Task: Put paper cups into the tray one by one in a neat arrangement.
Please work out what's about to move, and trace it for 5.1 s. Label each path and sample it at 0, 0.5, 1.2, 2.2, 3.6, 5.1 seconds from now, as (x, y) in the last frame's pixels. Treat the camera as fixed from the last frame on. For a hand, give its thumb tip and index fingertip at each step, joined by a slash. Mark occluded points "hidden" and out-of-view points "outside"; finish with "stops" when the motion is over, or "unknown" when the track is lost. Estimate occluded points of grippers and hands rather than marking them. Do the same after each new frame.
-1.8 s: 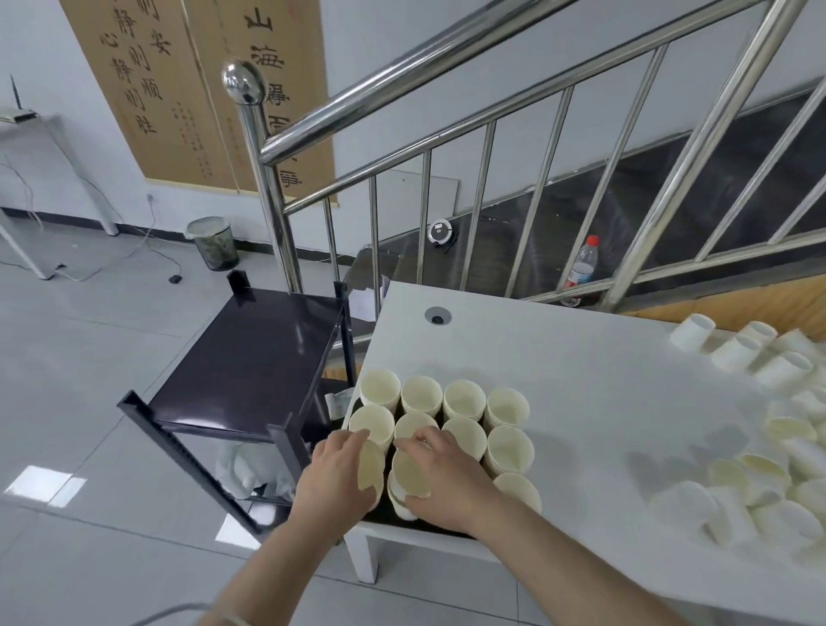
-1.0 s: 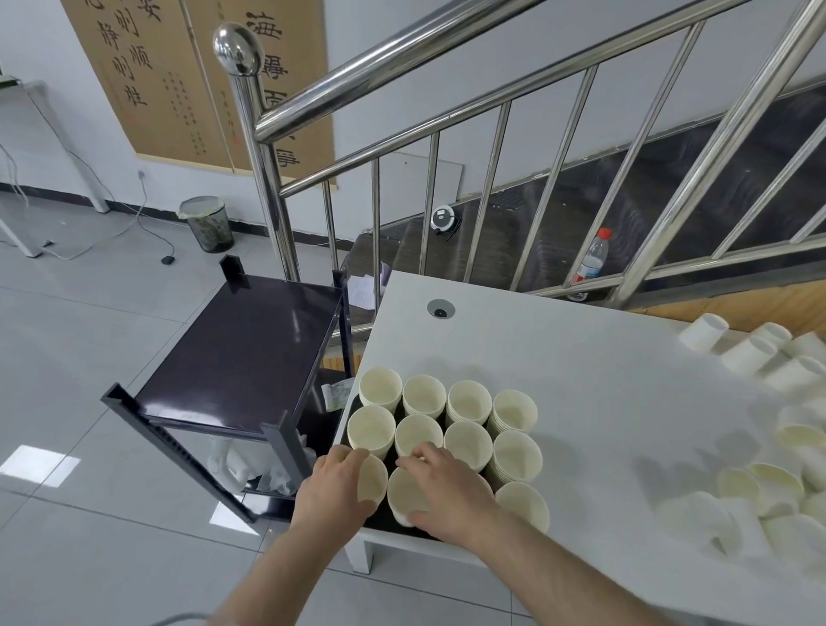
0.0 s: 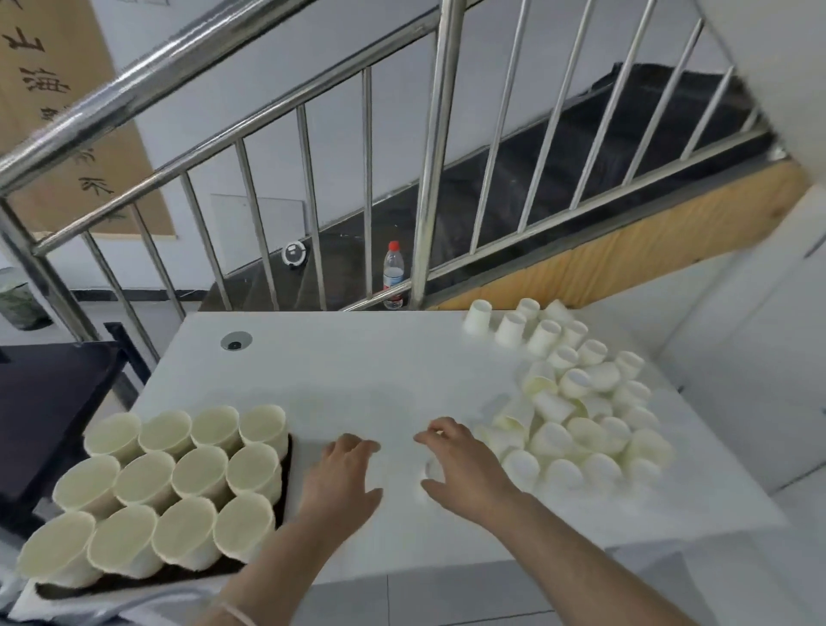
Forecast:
white paper cup: (478, 318) (478, 318) (478, 318) (469, 325) (468, 328) (462, 351)
white paper cup: (510, 329) (510, 329) (510, 329) (510, 329) (484, 322) (493, 359)
left hand: (385, 478)/(381, 431) (489, 415)/(483, 381) (467, 334)/(461, 313) (474, 332)/(447, 302) (487, 336)/(459, 305) (465, 361)/(463, 334)
right hand: (421, 472)/(413, 428) (533, 428)/(527, 392) (496, 325)/(497, 313) (472, 312)/(468, 304) (493, 309)/(486, 303) (495, 366)/(483, 340)

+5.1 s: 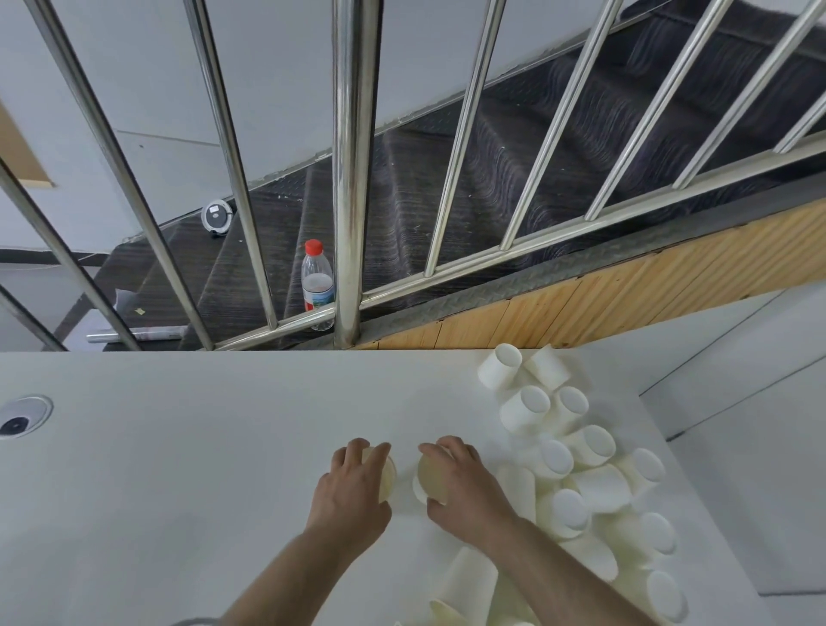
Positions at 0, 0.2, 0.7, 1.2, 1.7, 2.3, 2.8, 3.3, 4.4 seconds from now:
white paper cup: (379, 476) (377, 492) outside outside outside outside outside outside outside
white paper cup: (434, 478) (435, 492) outside outside outside outside outside outside outside
left hand: (384, 491)/(388, 434) (382, 507)/(385, 443) outside outside outside outside outside outside outside
right hand: (434, 493)/(420, 439) (434, 511)/(422, 447) outside outside outside outside outside outside outside

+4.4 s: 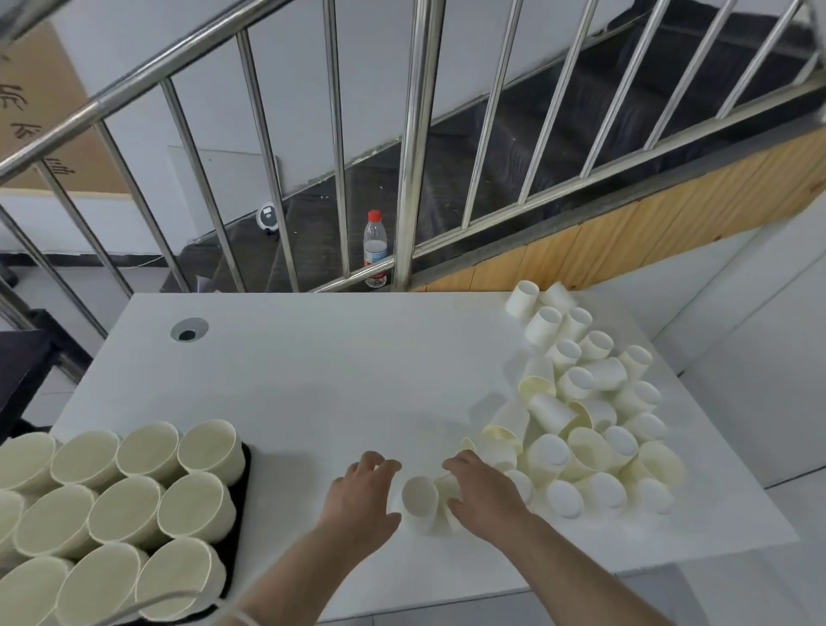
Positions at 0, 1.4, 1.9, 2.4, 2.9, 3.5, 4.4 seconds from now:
white paper cup: (418, 502) (398, 454) (402, 468) (397, 485) (394, 484) (391, 481) (288, 575)
white paper cup: (453, 502) (453, 502) (453, 502) (454, 500) (442, 472) (433, 471) (344, 546)
left hand: (400, 505)/(402, 453) (404, 479)/(383, 430) (410, 488)/(392, 431) (396, 505)/(392, 449) (388, 504)/(386, 448) (395, 498)/(394, 442) (308, 586)/(295, 511)
right hand: (450, 490)/(442, 454) (429, 446)/(423, 447) (437, 463)/(427, 444) (444, 475)/(446, 476) (454, 481)/(447, 482) (430, 486)/(419, 435) (348, 563)/(327, 490)

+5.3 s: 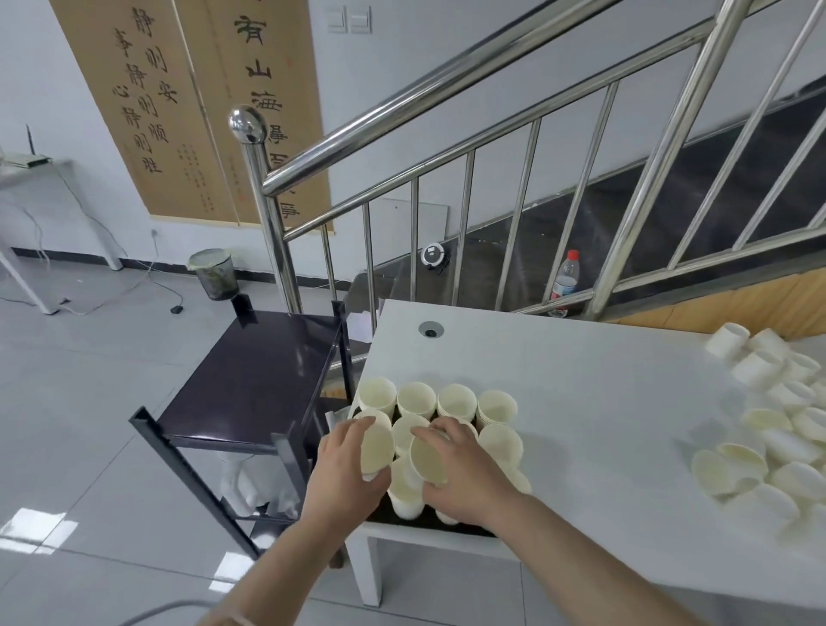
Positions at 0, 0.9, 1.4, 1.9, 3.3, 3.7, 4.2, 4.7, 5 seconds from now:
white paper cup: (374, 448) (367, 478) (368, 473) (361, 479) stops
white paper cup: (430, 456) (403, 479) stops
white paper cup: (720, 472) (720, 472) (720, 472) (720, 472) (720, 472) (725, 480) (676, 436) stops
white paper cup: (745, 458) (745, 458) (745, 458) (745, 458) (745, 458) (739, 449) (724, 430) stops
left hand: (387, 462)/(373, 412) (370, 486)/(363, 439) (383, 468)/(375, 429) (519, 466)/(515, 430) (733, 484)/(720, 443) (735, 483)/(719, 442) (698, 436)/(687, 402) stops
right hand: (428, 479)/(410, 422) (403, 493)/(395, 448) (405, 487)/(397, 444) (542, 488)/(532, 441) (762, 456)/(752, 425) (757, 452)/(739, 422) (732, 417)/(734, 406) (729, 421)/(723, 408) (727, 440)/(704, 403)

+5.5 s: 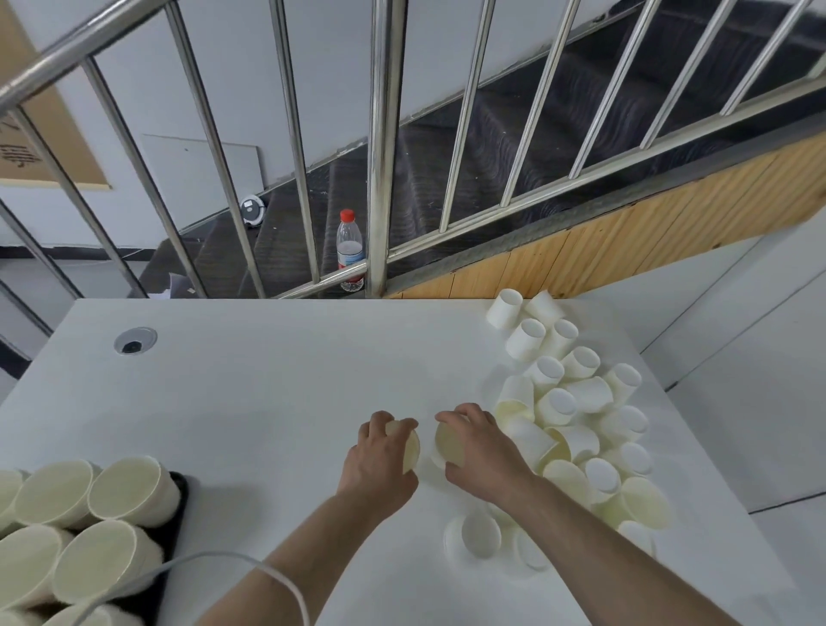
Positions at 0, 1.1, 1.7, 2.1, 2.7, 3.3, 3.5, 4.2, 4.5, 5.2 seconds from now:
white paper cup: (404, 448) outside outside outside outside outside outside hidden hidden hidden
white paper cup: (450, 441) (149, 600) outside outside outside outside hidden hidden hidden hidden
left hand: (409, 466)/(414, 413) outside/(29, 562) outside outside outside outside outside (390, 580)/(397, 505) (480, 532)/(482, 466) (490, 416)/(482, 380)
right hand: (453, 457)/(437, 409) outside/(130, 538) outside outside outside outside outside/(21, 441) (445, 578)/(458, 504) (530, 551)/(544, 487) (538, 415)/(545, 401)

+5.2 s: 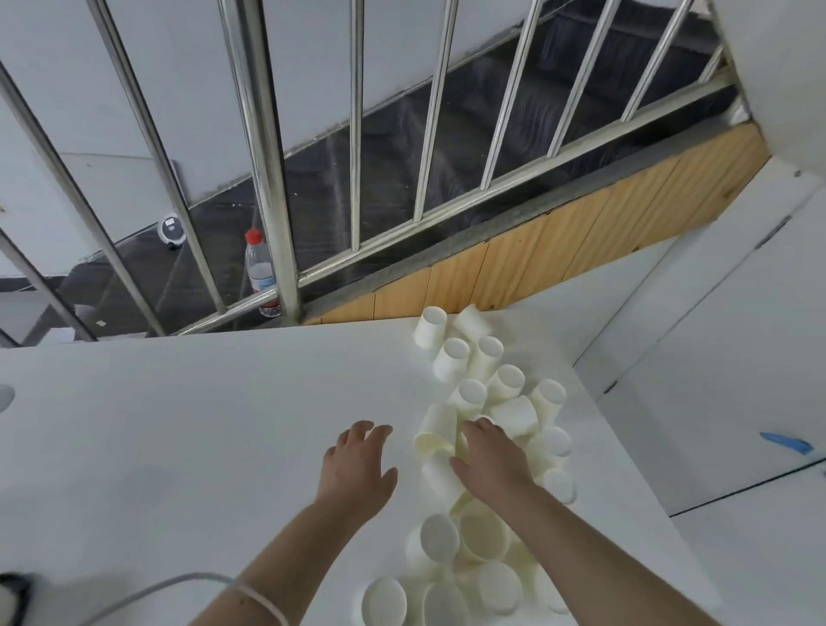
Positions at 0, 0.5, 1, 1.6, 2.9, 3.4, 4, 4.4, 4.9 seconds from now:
white paper cup: (478, 430) (461, 433) (392, 447) (363, 466) (365, 462) (370, 467) (375, 459) (325, 526) outside
white paper cup: (445, 480) (445, 480) (445, 480) (443, 480) (415, 445) (418, 453) (419, 466) (367, 571) outside
left hand: (395, 460)/(389, 418) (384, 447)/(375, 409) (401, 451)/(380, 391) (370, 472)/(368, 423) (368, 466)/(368, 416) (372, 467)/(373, 418) (367, 485)/(370, 429) (298, 623)/(299, 535) outside
right hand: (451, 451)/(461, 433) (450, 415)/(446, 417) (397, 424)/(393, 423) (433, 480)/(450, 457) (421, 461)/(420, 414) (421, 465)/(403, 419) (420, 486)/(407, 428) (362, 609)/(351, 520) outside

